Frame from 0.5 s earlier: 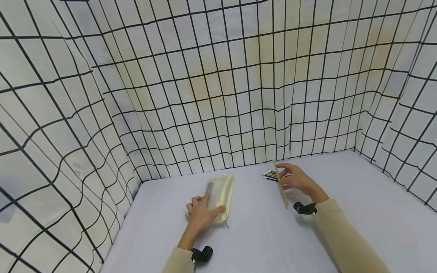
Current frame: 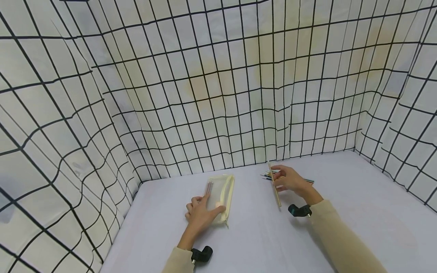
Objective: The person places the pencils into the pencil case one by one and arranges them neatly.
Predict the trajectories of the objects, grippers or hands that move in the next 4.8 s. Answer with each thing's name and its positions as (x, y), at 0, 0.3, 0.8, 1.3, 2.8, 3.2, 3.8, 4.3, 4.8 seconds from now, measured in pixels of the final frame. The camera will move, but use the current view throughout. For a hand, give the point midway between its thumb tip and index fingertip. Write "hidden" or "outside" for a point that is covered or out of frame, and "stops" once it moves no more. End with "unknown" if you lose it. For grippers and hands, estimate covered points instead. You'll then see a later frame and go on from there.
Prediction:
yellow pencil: (274, 186) (270, 187) (262, 192) (255, 195) (234, 202) (231, 201) (227, 201) hidden hidden
right hand: (263, 175) (259, 177) (251, 180) (246, 184) (225, 191) (222, 190) (220, 190) (221, 190) (230, 187)

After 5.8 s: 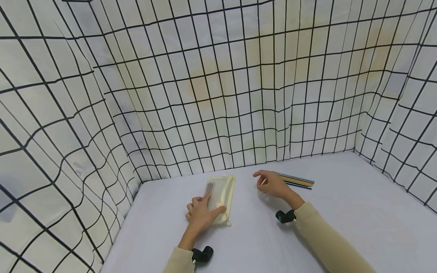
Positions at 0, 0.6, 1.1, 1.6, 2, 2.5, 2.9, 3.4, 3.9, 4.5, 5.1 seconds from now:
dark blue striped pencil: (289, 184) hidden hidden hidden (283, 185) (284, 186) (288, 188) (287, 186) (281, 184) (276, 186) (270, 188)
right hand: (248, 181) (257, 179) (267, 177) (272, 180) (274, 182) (273, 183) (271, 181) (270, 178) (268, 177) (264, 177) (259, 178)

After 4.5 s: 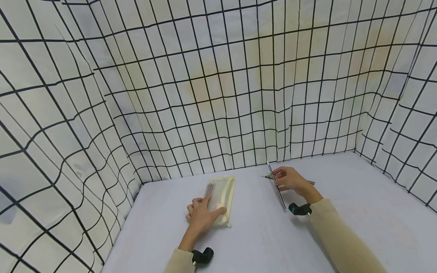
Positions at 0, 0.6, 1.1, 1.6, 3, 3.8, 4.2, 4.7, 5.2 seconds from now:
dark blue striped pencil: (277, 187) (270, 189) (266, 192) (262, 193) (246, 202) (233, 203) (230, 202) hidden hidden
right hand: (264, 178) (260, 179) (255, 180) (252, 182) (236, 190) (225, 192) (222, 190) (221, 190) (230, 189)

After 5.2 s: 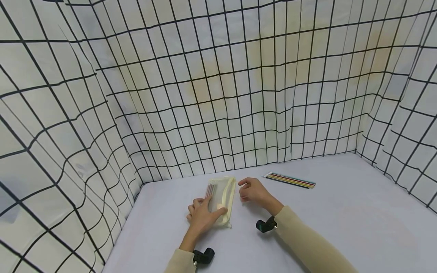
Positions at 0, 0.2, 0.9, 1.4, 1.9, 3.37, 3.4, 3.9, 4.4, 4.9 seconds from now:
black striped pencil: (290, 182) (290, 182) hidden hidden hidden (286, 183) (286, 183) (286, 184) (283, 182) (281, 180)
right hand: (231, 189) (238, 186) (259, 178) (270, 178) (275, 180) (278, 184) (278, 185) (274, 184) (273, 181) (270, 178)

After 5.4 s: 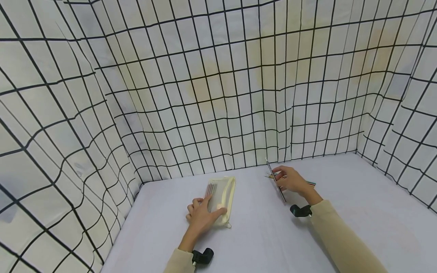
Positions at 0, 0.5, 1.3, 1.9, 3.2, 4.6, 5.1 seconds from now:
black striped pencil: (276, 181) (271, 186) (262, 191) (255, 195) (238, 203) hidden hidden
right hand: (265, 177) (260, 178) (252, 184) (246, 189) (229, 196) (228, 192) (244, 186)

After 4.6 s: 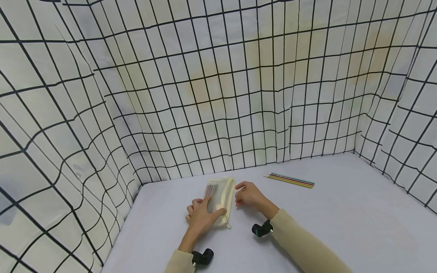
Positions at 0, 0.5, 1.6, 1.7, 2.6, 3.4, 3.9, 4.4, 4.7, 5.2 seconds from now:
right hand: (228, 193) (243, 186) (261, 180) (264, 179) (278, 175) (278, 180) (278, 184) (274, 181) (272, 179) (270, 178)

